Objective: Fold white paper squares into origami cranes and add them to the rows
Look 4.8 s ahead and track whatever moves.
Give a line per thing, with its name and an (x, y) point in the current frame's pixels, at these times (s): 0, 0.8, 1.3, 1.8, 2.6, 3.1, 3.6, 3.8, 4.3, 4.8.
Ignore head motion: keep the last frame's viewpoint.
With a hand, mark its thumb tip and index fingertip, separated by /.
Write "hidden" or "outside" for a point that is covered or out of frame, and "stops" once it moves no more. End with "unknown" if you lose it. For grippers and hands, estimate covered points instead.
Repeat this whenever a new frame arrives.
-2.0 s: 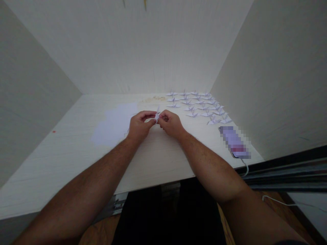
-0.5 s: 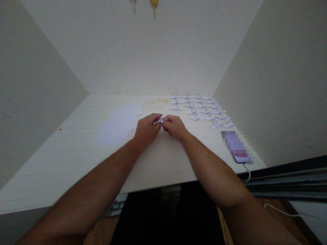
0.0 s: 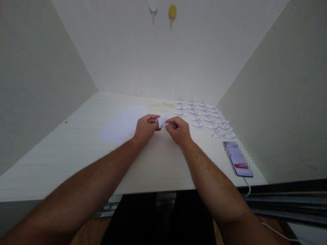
partly folded white paper crane: (162, 122) (164, 122) (167, 124) (167, 124) (169, 123) (170, 124) (166, 124) (167, 125) (162, 123) (159, 122)
left hand: (163, 123)/(161, 118) (162, 124)/(163, 118) (162, 124)/(165, 119) (164, 125)/(167, 122) (167, 126)/(168, 123) (166, 126)/(169, 122) (163, 126)/(167, 120) (162, 125)/(165, 120) (164, 124)/(160, 122) (163, 122)/(158, 120)
right hand: (167, 126)/(165, 123) (166, 125)/(169, 127) (167, 124)/(167, 125) (168, 124)/(166, 124) (171, 123)/(168, 124) (170, 123)/(169, 123) (172, 123)/(166, 120) (174, 123)/(167, 120) (168, 122)/(167, 120) (168, 122)/(166, 120)

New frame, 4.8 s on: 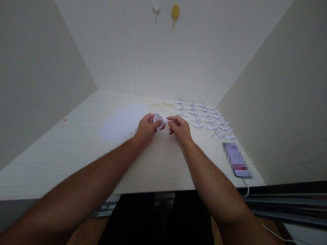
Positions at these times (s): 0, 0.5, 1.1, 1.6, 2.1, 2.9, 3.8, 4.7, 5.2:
partly folded white paper crane: (159, 122) (161, 125) (163, 126) (164, 128) (163, 129) (163, 130) (166, 126) (167, 124) (167, 123)
left hand: (164, 121)/(158, 120) (165, 123)/(164, 124) (167, 124)/(163, 125) (166, 123)/(163, 124) (164, 121)/(162, 124) (167, 121)/(163, 124) (167, 122)/(167, 119) (168, 122)/(167, 124) (166, 122)/(166, 125)
right hand: (168, 122)/(167, 120) (166, 123)/(166, 124) (165, 125)/(167, 125) (165, 123)/(167, 126) (164, 126)/(167, 126) (164, 126)/(166, 127) (169, 120)/(170, 122) stops

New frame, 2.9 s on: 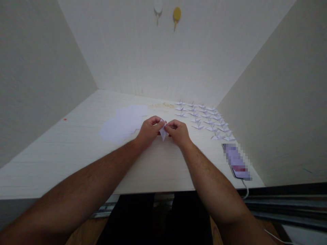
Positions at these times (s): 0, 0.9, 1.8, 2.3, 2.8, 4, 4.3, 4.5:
partly folded white paper crane: (163, 131) (166, 127) (167, 125) stops
left hand: (167, 122)/(163, 125) (167, 123)/(167, 120) (168, 123)/(167, 125) (166, 123)/(166, 126) (166, 123)/(166, 128) (167, 123)/(168, 123) stops
right hand: (164, 127)/(166, 128) (169, 121)/(170, 123) (172, 121)/(171, 120) (172, 122)/(172, 121) (174, 123)/(169, 123) (169, 123)/(167, 125) stops

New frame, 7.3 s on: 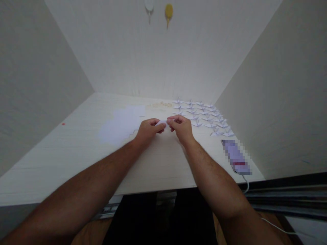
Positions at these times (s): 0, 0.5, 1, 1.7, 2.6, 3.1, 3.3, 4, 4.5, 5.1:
partly folded white paper crane: (163, 123) (166, 126) (164, 123) (164, 130) (162, 123) stops
right hand: (167, 120)/(168, 120) (169, 119)/(171, 119) (165, 123)/(166, 120) (164, 126)/(166, 129) (166, 124)/(164, 121) (166, 123)/(166, 124) (168, 124)/(168, 125) (166, 124)/(165, 126) stops

